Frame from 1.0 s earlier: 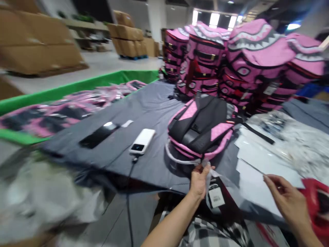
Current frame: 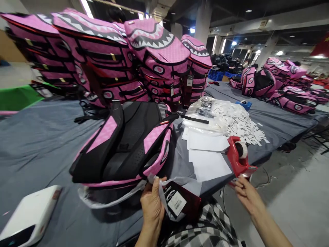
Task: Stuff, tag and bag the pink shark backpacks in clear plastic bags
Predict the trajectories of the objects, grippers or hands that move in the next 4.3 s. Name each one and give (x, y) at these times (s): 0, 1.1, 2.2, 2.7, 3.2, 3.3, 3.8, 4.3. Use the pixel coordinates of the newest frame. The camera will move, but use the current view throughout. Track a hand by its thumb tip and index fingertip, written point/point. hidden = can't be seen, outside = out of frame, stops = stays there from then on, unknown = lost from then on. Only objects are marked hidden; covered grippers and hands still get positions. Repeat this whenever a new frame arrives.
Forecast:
pink and black shark backpack: (125, 145) (131, 142) (133, 142) (151, 154) (152, 150) (152, 146) (150, 150) (156, 157)
white protective wrapping strip: (118, 200) (124, 196) (124, 196) (148, 205) hidden hidden hidden hidden
left hand: (159, 177)/(159, 179) (147, 179)/(155, 172) (147, 177)/(157, 175) (151, 228)/(155, 211) (137, 144)/(124, 134) (145, 152)/(127, 139) (143, 161)/(126, 148) (141, 158)/(125, 147)
right hand: (236, 178)/(240, 185) (156, 173)/(164, 174) (147, 175)/(161, 177) (165, 184)/(172, 186) unknown

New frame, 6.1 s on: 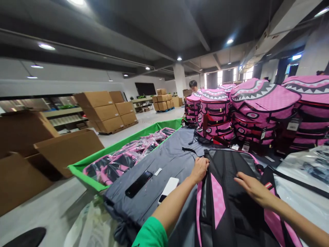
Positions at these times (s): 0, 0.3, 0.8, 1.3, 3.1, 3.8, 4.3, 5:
pink and black shark backpack: (238, 199) (234, 193) (234, 194) (235, 198) (241, 209) (233, 188) (229, 179) (222, 176)
left hand: (208, 163)/(210, 164) (208, 164)/(210, 164) (208, 164)/(210, 165) (208, 164)/(211, 164) (222, 180)/(215, 183) unknown
right hand: (231, 177)/(234, 183) (217, 170)/(219, 173) (215, 169)/(217, 171) (215, 169)/(218, 171) outside (262, 203)/(256, 200) (193, 162)/(195, 163) (196, 160)/(195, 162)

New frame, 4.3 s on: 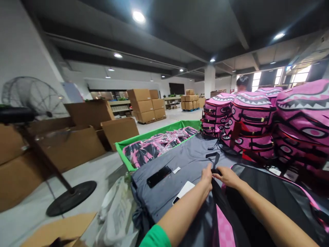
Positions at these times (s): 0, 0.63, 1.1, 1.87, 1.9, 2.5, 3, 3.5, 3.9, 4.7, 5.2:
pink and black shark backpack: (262, 213) (252, 205) (264, 228) (276, 234) (276, 232) (288, 238) (266, 221) (266, 236) outside (263, 243) (262, 232)
left hand: (209, 165)/(212, 172) (208, 164)/(210, 171) (228, 150)/(224, 150) (279, 192)/(282, 183) (286, 197)/(291, 189) outside (266, 192)/(261, 188) (252, 196)/(246, 182) (256, 197)/(250, 190) (260, 198)/(256, 188) outside
right hand: (215, 173)/(217, 175) (219, 172)/(218, 173) (238, 171)/(234, 172) (317, 193)/(328, 209) (314, 191)/(328, 207) (323, 184)/(325, 187) (264, 178)/(266, 170) (273, 201)/(273, 192) (269, 202)/(267, 195) (267, 225)/(265, 210) (265, 216)/(265, 205)

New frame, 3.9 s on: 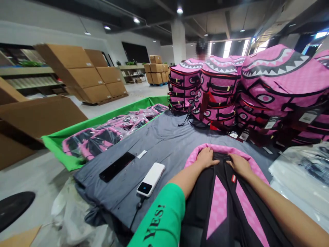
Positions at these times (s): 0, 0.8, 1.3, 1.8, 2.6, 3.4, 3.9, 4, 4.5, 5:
pink and black shark backpack: (227, 199) (222, 193) (222, 186) (221, 180) (223, 211) (221, 202) (220, 192) (222, 192) (222, 194) (228, 225)
clear plastic bag: hidden hidden hidden hidden hidden hidden outside outside outside (308, 202)
left hand: (220, 161)/(215, 156) (223, 161)/(220, 154) (224, 220)/(217, 217) (219, 194)/(226, 183) (226, 225)/(222, 185) (225, 171)/(221, 157) (234, 186)/(234, 169) (234, 185)/(234, 169) (235, 185)/(234, 170) (234, 201)/(244, 191)
right hand: (229, 161)/(228, 156) (226, 180)/(225, 169) (225, 174)/(226, 165) (212, 232)/(207, 228) (233, 170)/(235, 160) (235, 173)/(232, 165) (296, 178)/(300, 185) (305, 175)/(308, 184) outside (256, 196)/(259, 196)

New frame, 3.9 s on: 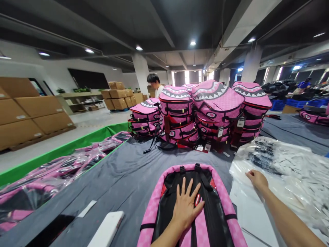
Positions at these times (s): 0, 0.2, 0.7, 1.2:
pink and black shark backpack: (191, 214) (193, 214) (193, 217) outside
clear plastic bag: (272, 168) (276, 169) (285, 170) (225, 193)
left hand: (202, 201)/(200, 183) (202, 200)/(200, 183) (203, 200)/(200, 183) (181, 221)/(198, 204)
right hand: (246, 170)/(250, 175) (250, 166)/(254, 172) (281, 135)/(282, 141) (192, 207)/(205, 204)

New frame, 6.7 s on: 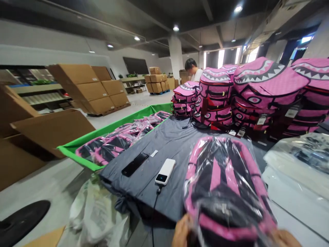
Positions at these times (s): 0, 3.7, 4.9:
pink and black shark backpack: (224, 185) (226, 160) (226, 160)
clear plastic bag: (225, 189) (226, 180) (227, 177)
left hand: (193, 211)/(193, 211) (180, 203)/(181, 196) (184, 192)/(180, 202)

